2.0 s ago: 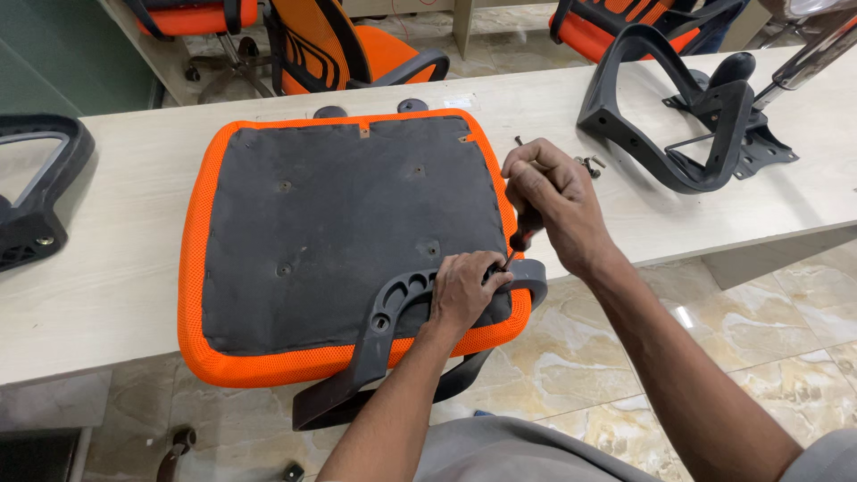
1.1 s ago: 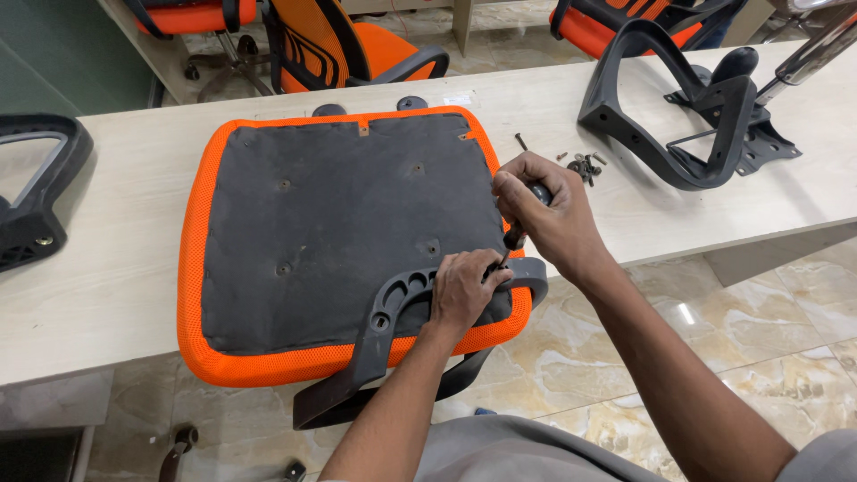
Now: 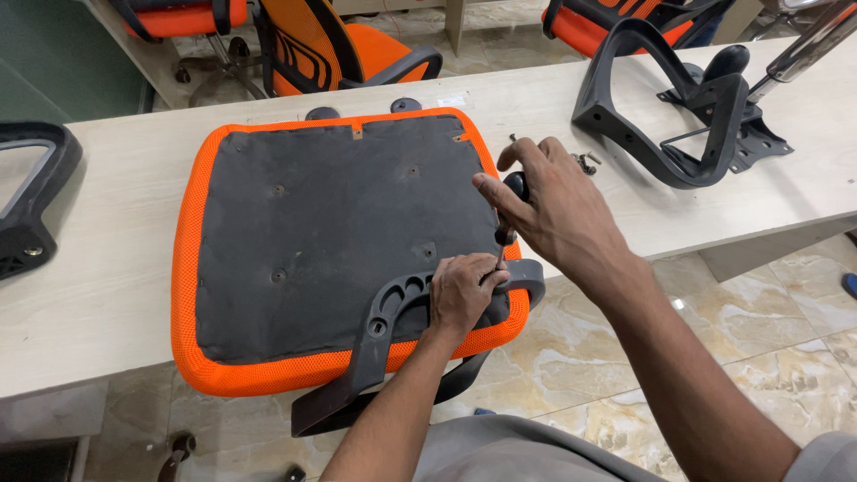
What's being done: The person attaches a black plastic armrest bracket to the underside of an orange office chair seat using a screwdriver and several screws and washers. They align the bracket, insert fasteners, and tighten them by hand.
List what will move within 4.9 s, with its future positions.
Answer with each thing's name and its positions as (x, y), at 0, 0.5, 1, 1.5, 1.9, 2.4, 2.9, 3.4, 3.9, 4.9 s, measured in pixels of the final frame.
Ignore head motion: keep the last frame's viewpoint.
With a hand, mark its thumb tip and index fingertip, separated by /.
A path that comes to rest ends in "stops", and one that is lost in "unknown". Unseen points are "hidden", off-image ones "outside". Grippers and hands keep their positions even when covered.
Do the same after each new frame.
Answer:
black-handled screwdriver: (508, 225) (511, 237) (519, 227) (519, 221) (514, 222) (518, 228) (521, 221) (528, 233) (526, 224) (533, 229)
right hand: (486, 189)/(512, 175) (477, 183)/(484, 207) (497, 208)/(505, 186) (502, 211)/(516, 176) (506, 215)/(500, 174) (511, 214)/(492, 190) (516, 191)/(557, 192) (513, 164)/(523, 211) (520, 192)/(505, 169) (522, 180)/(543, 160)

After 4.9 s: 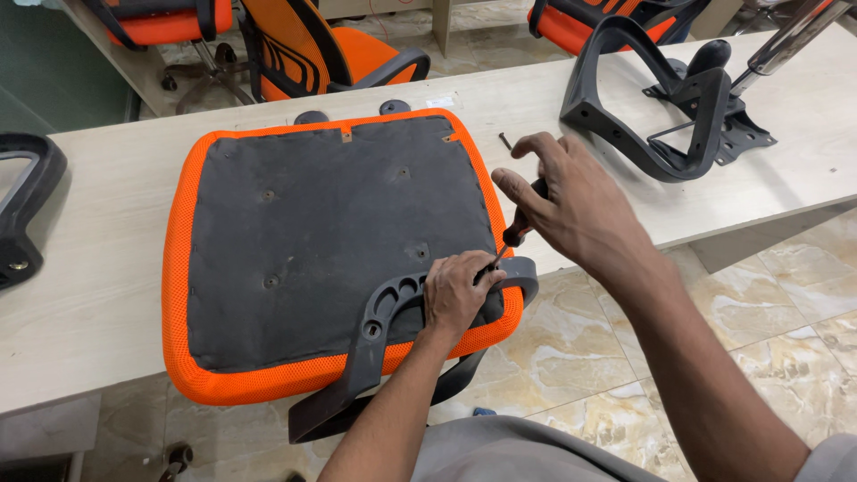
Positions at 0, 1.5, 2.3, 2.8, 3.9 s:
black-handled screwdriver: (518, 228) (524, 228) (515, 225) (520, 222) (503, 237)
right hand: (505, 180)/(526, 159) (506, 196)/(526, 171) (485, 216)/(478, 175) (512, 189)/(522, 167) (485, 185)/(487, 178)

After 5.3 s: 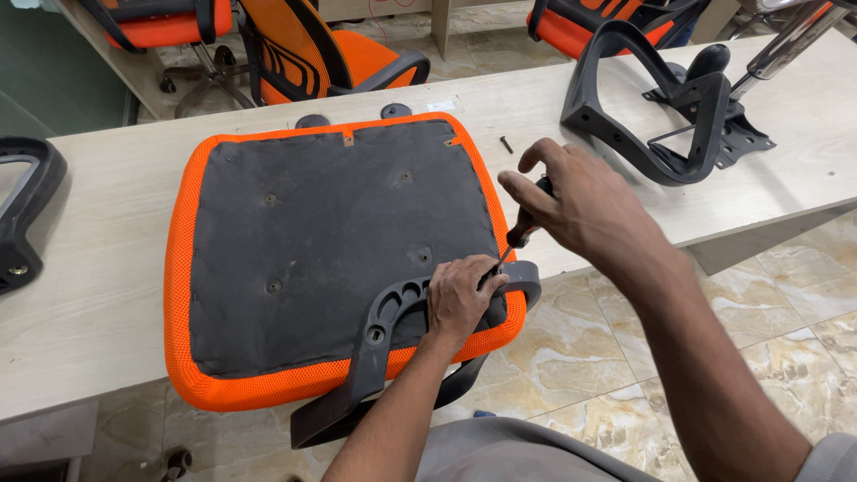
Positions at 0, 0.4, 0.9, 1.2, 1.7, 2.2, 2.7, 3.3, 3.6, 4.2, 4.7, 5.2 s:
right hand: (505, 186)/(532, 178) (511, 155)/(489, 178) (499, 190)/(480, 175) (497, 180)/(489, 182) (517, 165)/(497, 171) (499, 195)/(496, 173) (492, 210)/(506, 181) (494, 190)/(511, 178) (502, 206)/(495, 147) (505, 201)/(523, 159) (497, 196)/(515, 180) (477, 212)/(500, 209)

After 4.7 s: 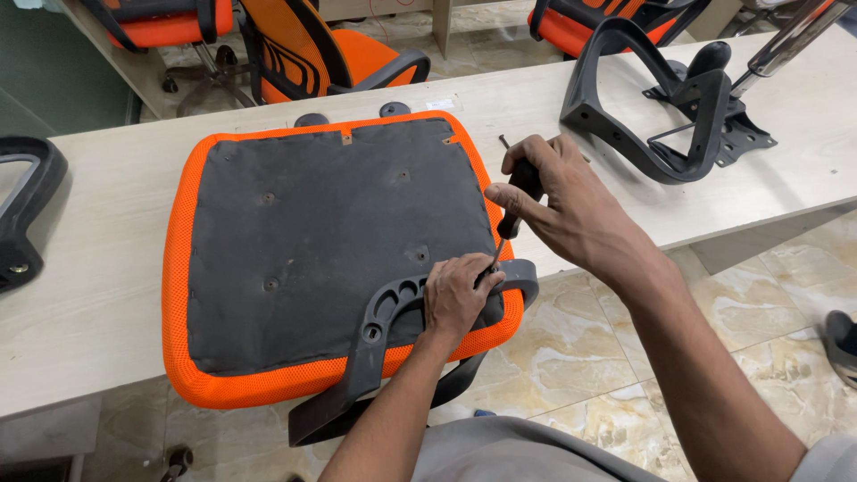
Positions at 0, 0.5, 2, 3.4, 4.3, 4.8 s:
black-handled screwdriver: (510, 221) (506, 233) (549, 180) (467, 233) stops
left hand: (503, 277)/(491, 265) (502, 276)/(490, 263) (494, 273)/(483, 273) (494, 270)/(482, 266) (492, 283)/(474, 257) (493, 285)/(472, 253)
right hand: (492, 193)/(511, 178) (472, 210)/(496, 207) (569, 147)/(581, 141) (493, 261)/(505, 252) (485, 274)/(495, 254) (484, 275)/(498, 270)

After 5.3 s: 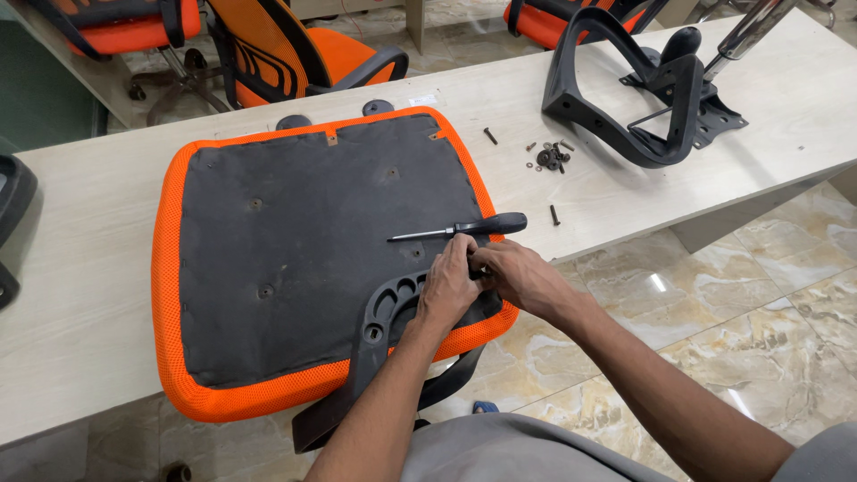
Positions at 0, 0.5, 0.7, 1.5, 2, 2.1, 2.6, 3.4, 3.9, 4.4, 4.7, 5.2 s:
dark metal screw: (477, 263) (477, 262) (477, 262) (480, 268) (482, 270) (480, 271) (481, 275) (481, 280) (483, 281) (481, 277) (479, 279) (482, 271)
left hand: (493, 283)/(471, 252) (496, 286)/(470, 249) (488, 284)/(470, 244) (495, 289)/(473, 245) (494, 288)/(472, 247) (496, 290)/(473, 248) (478, 284)/(473, 255) (477, 287)/(466, 252) (487, 289)/(469, 249) (462, 316)/(444, 275) stops
right hand: (487, 280)/(480, 267) (487, 279)/(480, 264) (482, 274)/(488, 261) (490, 276)/(484, 258) (489, 282)/(486, 264) (491, 281)/(484, 266) (476, 270)/(478, 263) (485, 271)/(477, 266) (483, 268)/(483, 260) (487, 271)/(486, 269) (484, 267)/(485, 271) (493, 262)/(481, 258)

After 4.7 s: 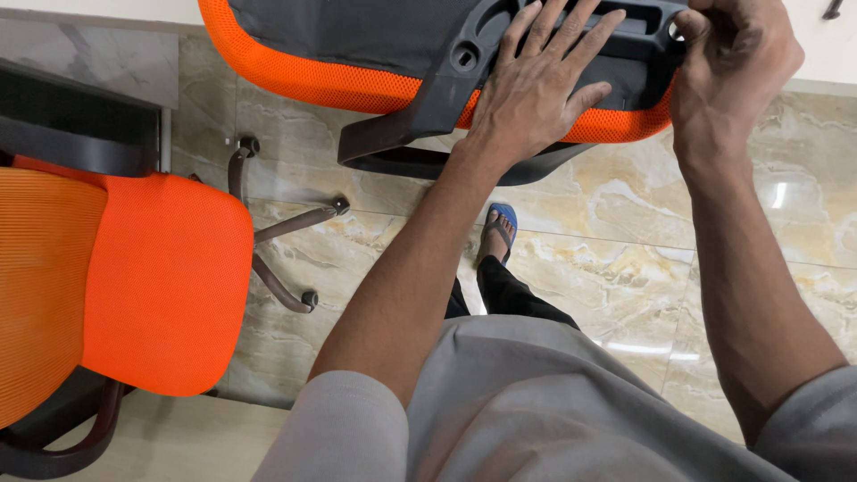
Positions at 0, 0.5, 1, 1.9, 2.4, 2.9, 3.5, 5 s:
dark metal screw: (676, 32) (681, 26) (674, 25) (661, 22) (666, 26) (666, 27) (707, 22) hidden
left hand: (605, 90)/(617, 17) (611, 89)/(625, 13) (627, 64)/outside (638, 69)/outside (641, 67)/outside (639, 68)/outside (647, 66)/outside (649, 83)/(650, 12)
right hand: (697, 14)/(698, 18) (707, 17)/outside (659, 15)/outside (679, 44)/(668, 7) (679, 31)/(680, 6) (674, 13)/(677, 10) (708, 17)/(702, 15) outside

